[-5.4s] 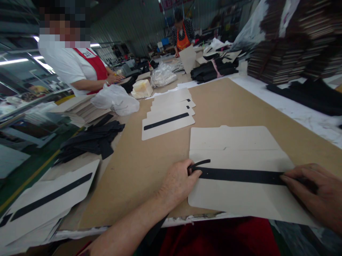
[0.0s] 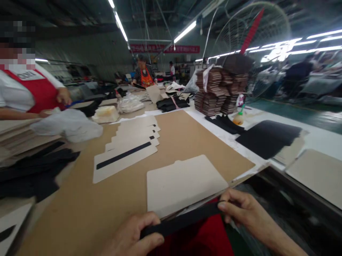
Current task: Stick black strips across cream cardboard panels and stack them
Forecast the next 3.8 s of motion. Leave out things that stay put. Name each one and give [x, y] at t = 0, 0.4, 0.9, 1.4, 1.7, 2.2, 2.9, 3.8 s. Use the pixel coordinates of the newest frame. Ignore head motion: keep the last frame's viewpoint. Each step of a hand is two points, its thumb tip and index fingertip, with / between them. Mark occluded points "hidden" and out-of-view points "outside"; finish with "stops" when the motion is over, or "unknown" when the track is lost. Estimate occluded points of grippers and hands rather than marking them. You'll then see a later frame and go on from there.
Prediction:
black strip: [184, 220] [182, 183] [181, 179] [181, 179] [180, 179] [181, 178] [183, 180] [184, 180]
right hand: [217, 202]/[222, 209] [212, 172]/[213, 171] [208, 168]/[208, 167] [208, 168]/[208, 166] [208, 168]/[207, 167] [208, 168]/[207, 167] [207, 170]/[209, 171] [207, 170]/[209, 171]

